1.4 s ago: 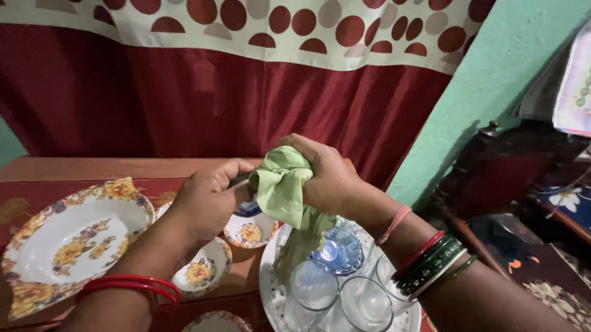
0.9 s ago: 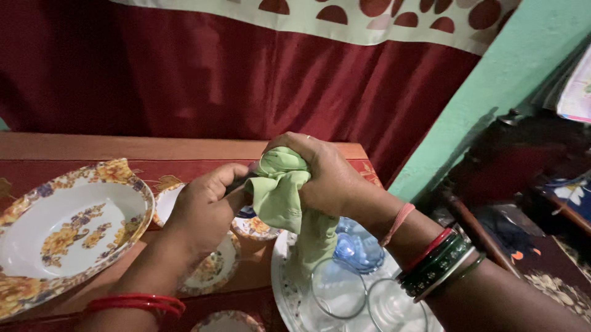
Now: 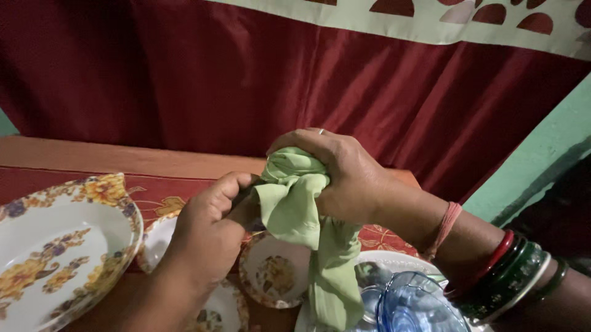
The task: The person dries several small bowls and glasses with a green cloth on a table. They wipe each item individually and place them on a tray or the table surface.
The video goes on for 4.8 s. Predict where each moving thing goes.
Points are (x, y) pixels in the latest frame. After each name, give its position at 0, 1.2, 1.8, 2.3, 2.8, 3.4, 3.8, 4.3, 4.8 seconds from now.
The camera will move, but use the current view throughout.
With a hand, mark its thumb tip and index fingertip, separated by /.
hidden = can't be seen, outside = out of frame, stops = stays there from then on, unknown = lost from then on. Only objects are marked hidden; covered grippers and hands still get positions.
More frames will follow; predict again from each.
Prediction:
green cloth: (303, 207) (264, 216) outside outside outside outside (117, 325) outside outside
small blue glass bowl: (253, 201) (215, 226) (117, 257) outside (25, 276) (35, 278) (71, 313) (52, 303) (33, 296)
left hand: (264, 206)/(277, 184) (222, 202)/(230, 192) outside outside outside/(36, 284) (9, 312)/(50, 285) outside/(55, 309) outside/(70, 295) (42, 329)/(65, 301)
right hand: (287, 198)/(272, 155) (279, 216)/(220, 168) outside outside outside outside (103, 317)/(55, 297) (115, 319)/(58, 312) outside

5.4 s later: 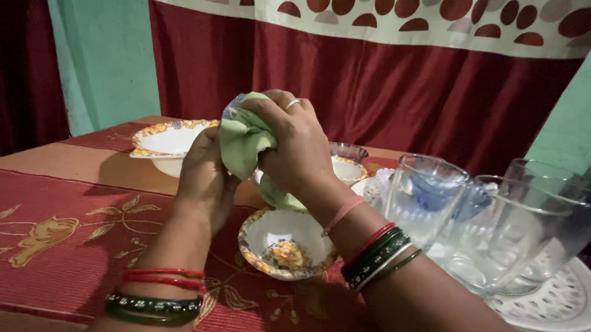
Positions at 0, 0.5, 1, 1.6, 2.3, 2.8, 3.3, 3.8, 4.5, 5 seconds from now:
green cloth: (246, 140) (237, 103) (228, 123) (240, 156) (243, 162) (276, 181) (276, 182) (285, 187) (273, 164) (225, 202)
small blue glass bowl: (233, 111) (236, 154) (225, 167) (219, 139) (214, 119) (232, 136) (233, 137) (234, 138) (216, 162) (213, 149)
left hand: (228, 128)/(236, 126) (241, 114)/(245, 105) (216, 105)/(229, 96) (202, 135)/(220, 133) (187, 137)/(216, 130) (206, 135)/(227, 131) (210, 136)/(230, 133) (186, 137)/(222, 125) (198, 139)/(222, 132) (190, 132)/(230, 135)
right hand: (260, 149)/(248, 107) (250, 119)/(248, 50) (250, 114)/(218, 39) (255, 165)/(238, 89) (247, 172)/(238, 113) (258, 143)/(270, 95) (261, 146)/(272, 94) (278, 122)/(279, 106) (257, 134)/(276, 86) (230, 205)/(207, 164)

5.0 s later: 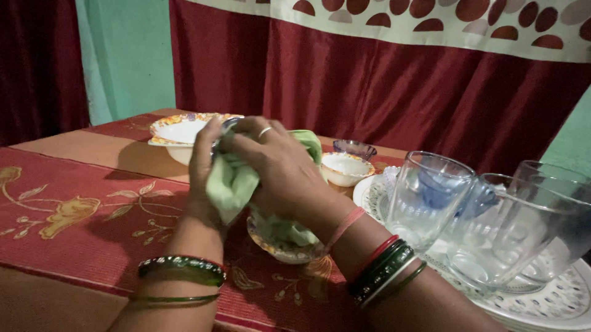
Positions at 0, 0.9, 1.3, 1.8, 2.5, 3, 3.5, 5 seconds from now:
green cloth: (236, 184) (246, 201) (269, 144) (300, 134) (249, 134) (249, 137) (264, 151) (239, 157)
small blue glass bowl: (226, 134) (215, 141) (220, 154) (253, 139) hidden hidden hidden (240, 128)
left hand: (206, 116)/(243, 121) (212, 114)/(241, 119) (201, 111)/(251, 115) (227, 120)/(246, 126) (255, 131)/(268, 121) (262, 140)/(274, 121) (263, 134)/(274, 125) (224, 115)/(249, 123)
right hand: (240, 188)/(221, 147) (217, 182)/(214, 151) (239, 178)/(230, 141) (275, 109)/(306, 59) (262, 143)/(259, 108) (264, 145)/(260, 114) (267, 117)/(271, 89) (242, 192)/(236, 129)

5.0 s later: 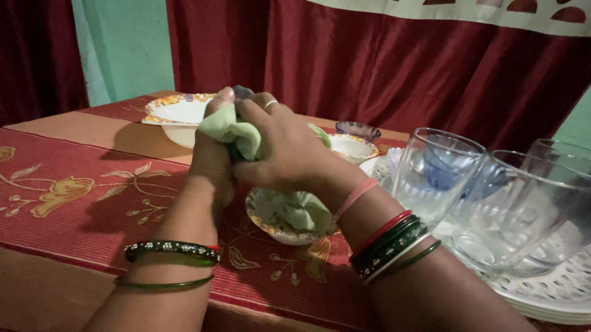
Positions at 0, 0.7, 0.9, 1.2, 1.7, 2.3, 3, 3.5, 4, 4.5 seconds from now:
green cloth: (238, 136) (296, 151) (301, 154) (259, 119) (264, 110) (306, 141) (256, 111) (256, 116) (266, 148) (281, 135)
small blue glass bowl: (240, 106) (234, 112) (233, 115) (244, 82) (257, 98) (273, 117) (248, 86) (251, 92) (254, 98) (257, 103)
left hand: (223, 92)/(249, 101) (177, 75)/(242, 81) (185, 91)/(221, 88) (245, 109)/(254, 99) (261, 116)/(270, 102) (270, 117)/(282, 111) (258, 118)/(271, 106) (268, 121)/(281, 109) (262, 118)/(275, 106) (234, 102)/(252, 94)
right hand: (242, 171)/(236, 107) (250, 111)/(252, 94) (281, 77)/(301, 61) (257, 121)/(253, 87) (264, 109)/(267, 80) (294, 66)/(296, 64) (258, 128)/(267, 111) (264, 115)/(256, 88) (260, 105)/(262, 83) (286, 90)/(292, 61)

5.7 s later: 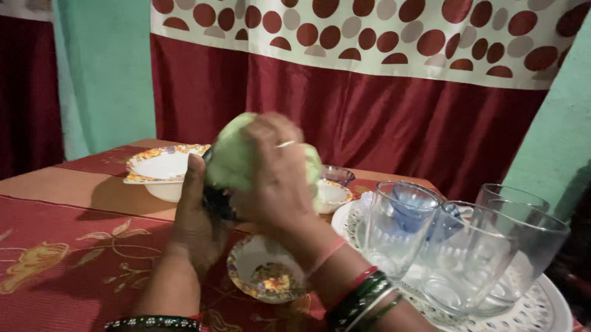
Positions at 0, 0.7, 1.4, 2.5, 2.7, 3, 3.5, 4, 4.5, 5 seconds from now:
green cloth: (238, 157) (225, 216) (290, 196) (283, 207) (288, 203) (283, 198) (241, 189) (204, 227) (222, 224) (248, 217)
small blue glass bowl: (217, 189) (229, 168) (110, 211) (88, 221) stops
small white floral bowl: (268, 269) (268, 269) (268, 269) (268, 269) (268, 269) (262, 266) (222, 228) (202, 203) (176, 193) (183, 165)
left hand: (190, 155)/(236, 152) (211, 173)/(225, 156) (74, 202)/(65, 218) (220, 180)/(217, 175) (262, 218)/(260, 219) (254, 230)/(260, 225) (198, 190)/(203, 189) (202, 178)/(226, 192) (153, 168)/(196, 161) (146, 149)/(163, 145)
right hand: (233, 176)/(245, 117) (224, 240)/(223, 196) (270, 150)/(294, 130) (263, 156)/(280, 132) (274, 146)/(294, 129) (270, 149)/(291, 128) (237, 187)/(244, 156) (195, 262)/(201, 214) (191, 218)/(192, 187) (236, 161)/(252, 150)

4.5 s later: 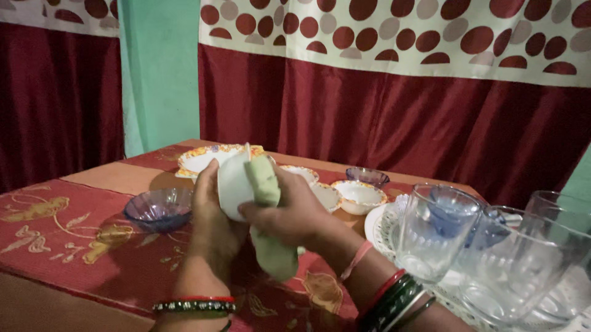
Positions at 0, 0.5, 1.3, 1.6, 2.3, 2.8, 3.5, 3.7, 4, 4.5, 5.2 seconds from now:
green cloth: (270, 217) (293, 211) (401, 110) (416, 89) (405, 109) (497, 131) (393, 196) (373, 191) (385, 197) (341, 227) (299, 297)
small white floral bowl: (236, 184) (244, 158) hidden hidden hidden hidden hidden hidden hidden hidden outside
left hand: (210, 164)/(245, 158) (206, 146)/(217, 144) (360, 73)/(376, 47) (393, 89)/(413, 38) (388, 81)/(398, 50) (405, 62)/(415, 15) (346, 123)/(356, 87) (339, 111)/(350, 90) (341, 122)/(347, 101) (341, 176)/(322, 134) (216, 152)/(273, 165)
right hand: (243, 209)/(243, 182) (283, 159)/(297, 148) (376, 58)/outside (432, 64)/outside (405, 84)/outside unknown

